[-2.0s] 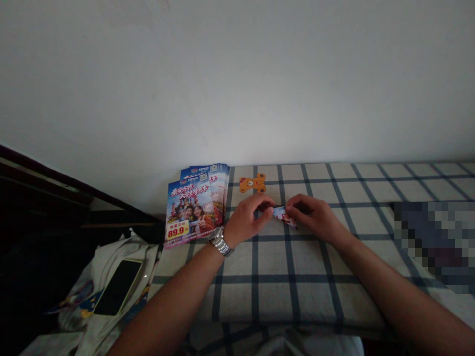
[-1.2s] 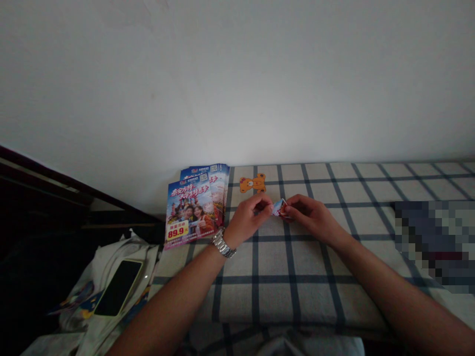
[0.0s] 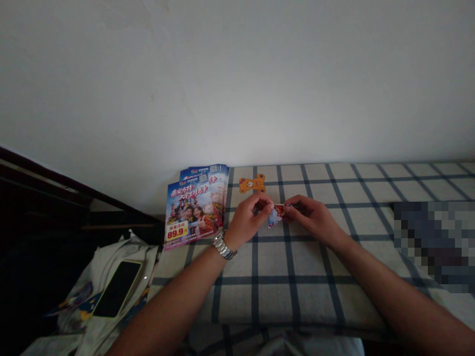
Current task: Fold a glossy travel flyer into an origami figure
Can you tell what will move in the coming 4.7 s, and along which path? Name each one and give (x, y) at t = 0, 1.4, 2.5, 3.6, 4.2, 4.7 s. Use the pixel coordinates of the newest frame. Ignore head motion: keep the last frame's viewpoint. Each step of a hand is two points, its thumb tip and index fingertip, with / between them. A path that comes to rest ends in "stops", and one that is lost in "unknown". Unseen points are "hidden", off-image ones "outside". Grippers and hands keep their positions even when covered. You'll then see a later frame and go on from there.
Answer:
right hand: (286, 210)/(284, 209) (290, 205)/(283, 206) (289, 205)/(285, 210) (287, 209)/(288, 215) (286, 212)/(283, 215) (284, 214)/(283, 222)

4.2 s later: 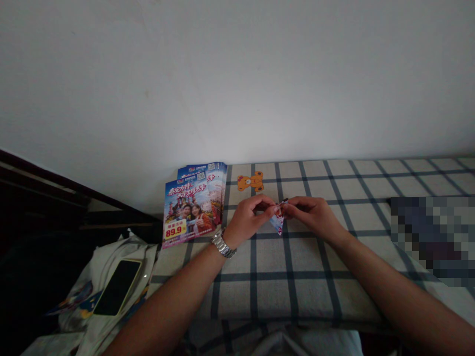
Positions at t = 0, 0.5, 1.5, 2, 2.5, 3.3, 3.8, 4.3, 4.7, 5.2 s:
folded glossy flyer origami piece: (278, 218) (278, 212) (276, 210) (276, 208) (274, 204) (273, 207) (275, 206) stops
left hand: (278, 209)/(277, 210) (278, 206)/(275, 210) (276, 203)/(271, 207) (274, 200)/(270, 205) (271, 198)/(267, 203) (275, 204)/(272, 208) (278, 206)/(274, 209) (279, 209)/(278, 209) (279, 208)/(275, 213) (278, 208)/(278, 210)
right hand: (284, 209)/(281, 212) (282, 211)/(281, 219) (279, 213)/(280, 224) (282, 211)/(279, 220) (282, 210)/(279, 217) (281, 216)/(279, 221) (282, 213)/(279, 209) stops

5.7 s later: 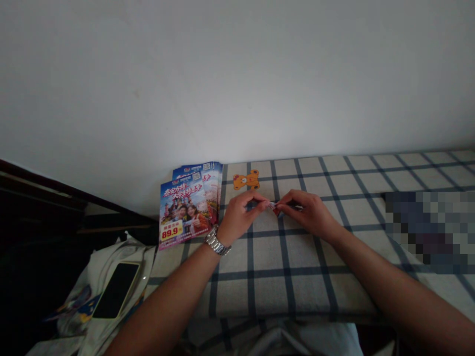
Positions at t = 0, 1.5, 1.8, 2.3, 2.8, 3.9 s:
right hand: (279, 207)/(279, 210) (280, 206)/(276, 204) (279, 209)/(276, 210) (278, 210)/(272, 208) (281, 207)/(274, 204) (283, 201)/(278, 197)

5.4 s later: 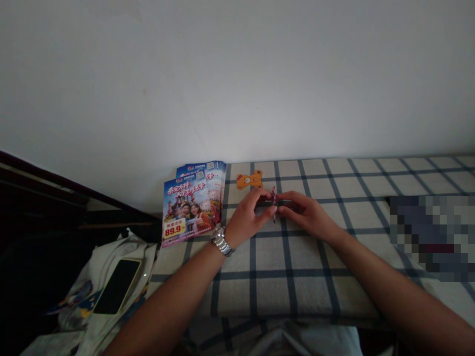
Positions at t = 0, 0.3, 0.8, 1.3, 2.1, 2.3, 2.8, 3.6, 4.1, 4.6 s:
right hand: (280, 210)/(274, 199) (279, 212)/(272, 201) (278, 213)/(272, 201) (279, 213)/(275, 200) (283, 206)/(278, 197) (283, 203)/(279, 196) (285, 200)/(281, 196) (286, 200)/(285, 198) (284, 204)/(283, 197) (286, 199)/(285, 191)

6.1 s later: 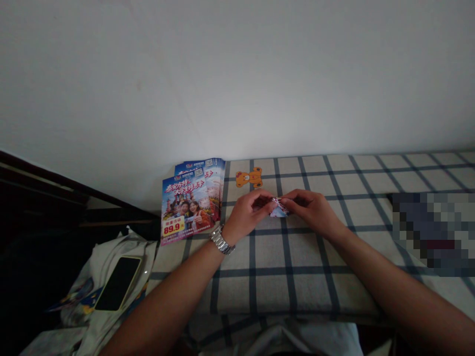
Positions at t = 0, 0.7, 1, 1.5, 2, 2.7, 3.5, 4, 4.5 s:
right hand: (282, 202)/(280, 205) (281, 202)/(276, 201) (283, 202)/(281, 207) (282, 203)/(279, 210) (282, 203)/(280, 208) (281, 204)/(279, 211) (280, 208)/(279, 217) stops

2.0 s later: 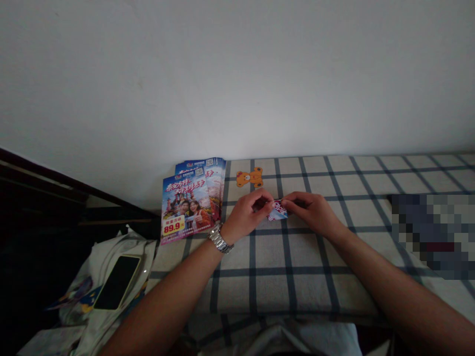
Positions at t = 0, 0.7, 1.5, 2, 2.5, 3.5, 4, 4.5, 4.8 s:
right hand: (283, 204)/(280, 208) (282, 205)/(280, 211) (281, 208)/(280, 217) (281, 210)/(277, 217) (281, 208)/(277, 216) (283, 204)/(281, 211) (281, 206)/(278, 207) stops

